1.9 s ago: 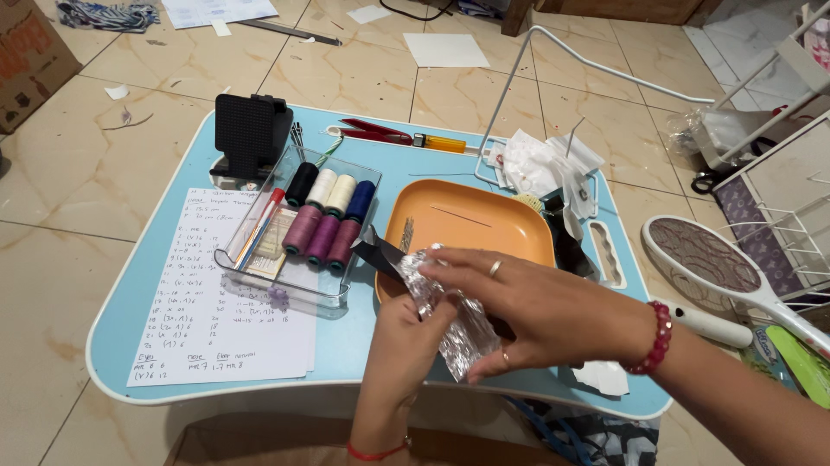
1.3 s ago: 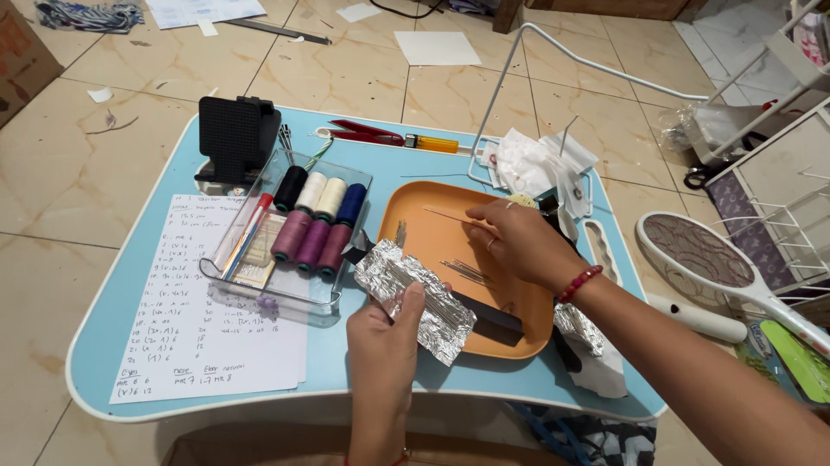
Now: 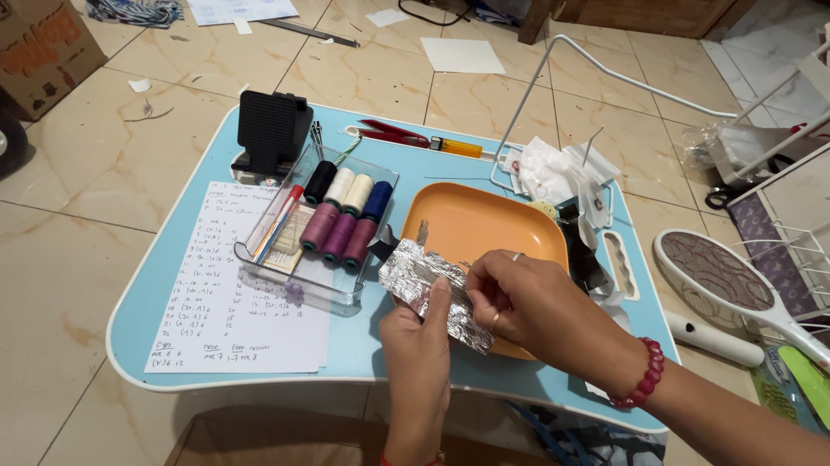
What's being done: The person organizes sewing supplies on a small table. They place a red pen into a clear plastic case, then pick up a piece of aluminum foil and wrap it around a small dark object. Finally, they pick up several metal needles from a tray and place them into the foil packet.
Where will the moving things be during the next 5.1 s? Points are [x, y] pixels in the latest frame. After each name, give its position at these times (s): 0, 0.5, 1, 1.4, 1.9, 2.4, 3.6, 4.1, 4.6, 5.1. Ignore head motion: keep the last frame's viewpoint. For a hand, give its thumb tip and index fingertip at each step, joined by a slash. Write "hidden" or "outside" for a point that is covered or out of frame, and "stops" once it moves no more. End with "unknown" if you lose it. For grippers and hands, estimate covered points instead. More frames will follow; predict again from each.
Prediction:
rectangular aluminum foil sheet: [434, 294] [426, 291] [423, 290] [424, 290] [420, 285] [420, 289] [444, 296] [439, 287] stops
left hand: [439, 284]/[454, 284] [431, 281]/[446, 304] [428, 279]/[443, 283] [421, 279]/[436, 274] [423, 278]/[441, 268] [417, 279]/[446, 268] [437, 280]/[449, 278] [450, 284]/[459, 278] [437, 286]/[452, 270] [454, 285]/[458, 271]
right hand: [472, 306]/[479, 290] [463, 300]/[456, 281] [461, 300]/[448, 274] [478, 291]/[468, 289] [474, 315]/[456, 280] [473, 338]/[448, 289] [478, 305]/[470, 306] [484, 306]/[484, 288] [493, 311]/[470, 276] [487, 312]/[467, 281]

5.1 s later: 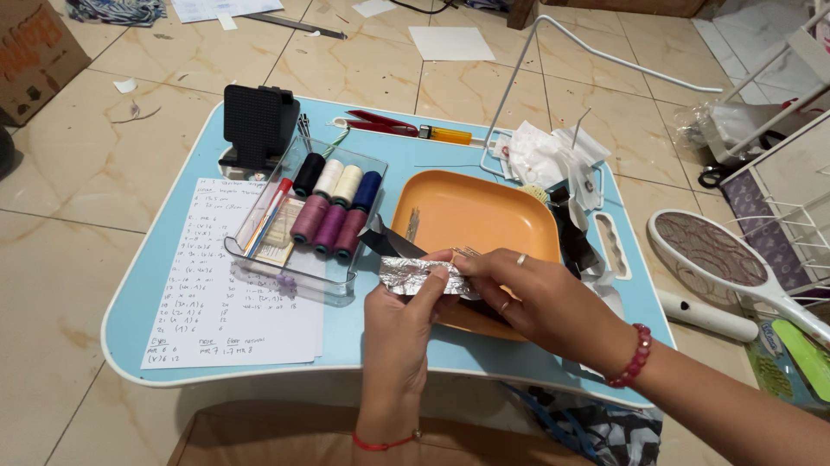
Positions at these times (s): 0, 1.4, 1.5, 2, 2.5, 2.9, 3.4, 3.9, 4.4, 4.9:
rectangular aluminum foil sheet: [425, 277] [434, 265] [437, 264] [444, 268] [465, 268] [455, 264] [469, 264] [517, 266] [528, 291] [543, 279]
left hand: [443, 269]/[448, 255] [446, 265]/[456, 255] [448, 262]/[459, 252] [441, 262]/[453, 252] [472, 271]/[478, 257] [452, 261]/[464, 251] [475, 268]/[488, 256] [509, 294]/[528, 297] [526, 299]/[540, 315] [547, 288]/[566, 294]
right hand: [476, 293]/[455, 264] [487, 290]/[482, 271] [487, 282]/[482, 274] [506, 284]/[492, 296] [513, 279]/[513, 297] [524, 288]/[512, 300] [509, 296]/[506, 316] [512, 266]/[509, 291] [536, 282]/[517, 261] [556, 270]/[522, 260]

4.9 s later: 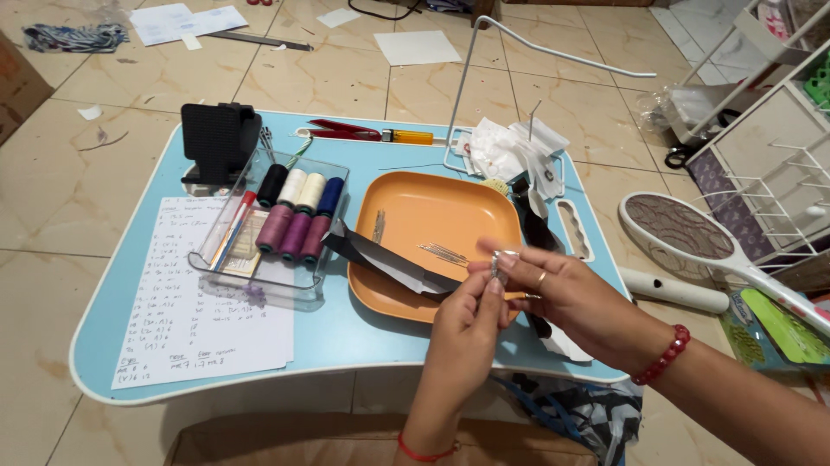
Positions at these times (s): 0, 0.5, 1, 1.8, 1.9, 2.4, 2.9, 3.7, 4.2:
rectangular aluminum foil sheet: [497, 269] [497, 257] [491, 278] [505, 268] [504, 265] [508, 239] [491, 276] hidden hidden
black and blue paper needle packet: [405, 271] [412, 276] [423, 251] [460, 255] [467, 258] [485, 285] [508, 312] [519, 315] [502, 302]
left hand: [500, 278]/[519, 282] [401, 268]/[384, 292] [405, 253]/[395, 259] [445, 271]/[454, 258] [452, 280]/[462, 262] [456, 298]/[470, 281] [470, 282]/[474, 265] [474, 269]/[479, 253] [430, 259]/[440, 240]
right hand: [506, 259]/[478, 253] [507, 220]/[480, 242] [494, 239]/[469, 256] [507, 236]/[485, 246] [505, 235]/[482, 241] [511, 227]/[488, 231] [480, 259]/[476, 243] [491, 258]/[480, 236] [481, 293]/[465, 267]

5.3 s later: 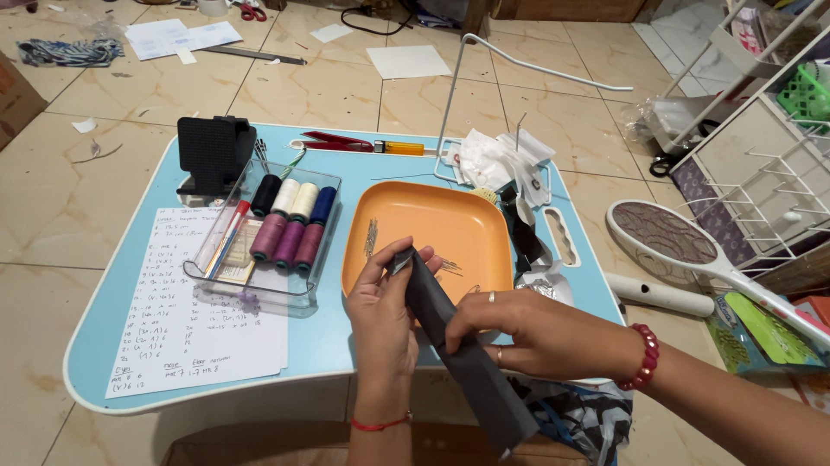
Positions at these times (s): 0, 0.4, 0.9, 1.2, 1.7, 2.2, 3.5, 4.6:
black and blue paper needle packet: [459, 347] [457, 343] [438, 285] [465, 287] [514, 294] [577, 306] [587, 274] [465, 264]
left hand: [407, 259]/[408, 241] [405, 262]/[412, 246] [417, 261]/[406, 228] [421, 258]/[442, 233] [473, 271]/[490, 248] [550, 275]/[560, 286] [565, 228]/[568, 245] [445, 214]/[469, 236]
right hand: [475, 360]/[444, 346] [482, 354]/[440, 348] [458, 325]/[456, 318] [465, 298]/[468, 289] [511, 273]/[510, 267] [566, 285]/[569, 288] [585, 227]/[570, 253] [481, 220]/[473, 238]

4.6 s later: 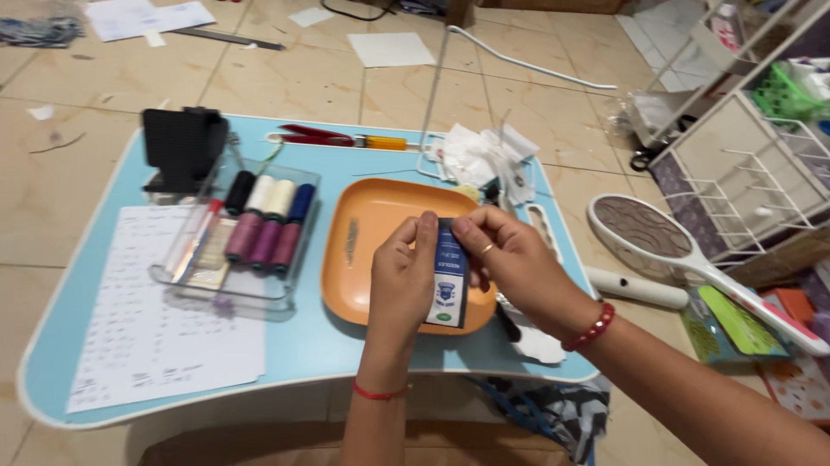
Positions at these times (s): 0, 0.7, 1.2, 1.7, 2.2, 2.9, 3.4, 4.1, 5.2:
black and blue paper needle packet: [447, 272] [269, 245] [195, 250] [186, 251] [201, 249] [188, 242] [191, 255] stops
left hand: [427, 218]/[452, 240] [233, 274]/[245, 305] [139, 293]/[138, 279] [168, 285]/[154, 265] [189, 280]/[181, 254] [196, 265]/[185, 244] [237, 262]/[227, 242] [392, 286]/[385, 264] [391, 272]/[390, 261]
right hand: [465, 224]/[455, 242] [279, 206]/[282, 211] [190, 217]/[201, 212] [191, 221]/[203, 221] [201, 235]/[213, 219] [231, 241]/[226, 231] [290, 269]/[285, 261] [399, 270]/[398, 258] [460, 270]/[450, 260]

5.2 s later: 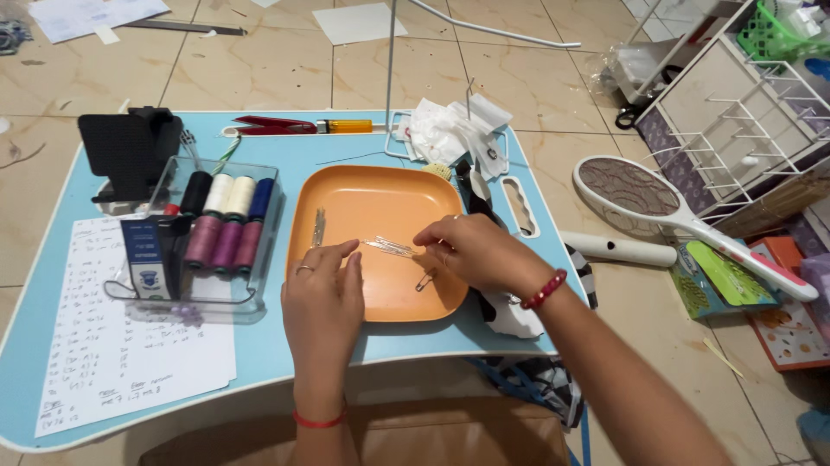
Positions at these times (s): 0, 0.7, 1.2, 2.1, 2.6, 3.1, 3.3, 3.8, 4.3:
crumpled foil piece holding needles: hidden [495, 281] [494, 284] [502, 278] [490, 276] [441, 283] [422, 288] [376, 282] [373, 287]
left hand: [355, 259]/[353, 248] [500, 296]/[498, 274] [492, 307]/[494, 295] [506, 294]/[505, 286] [497, 268]/[489, 231] [413, 258]/[434, 236] [388, 265]/[409, 235] [327, 270]/[348, 234] [320, 274]/[337, 236]
right hand: [429, 249]/[420, 240] [520, 278]/[514, 271] [515, 265]/[508, 242] [516, 255]/[510, 255] [510, 246]/[496, 248] [446, 255]/[436, 253] [419, 266]/[416, 254] [399, 311]/[388, 290] [400, 327]/[386, 306]

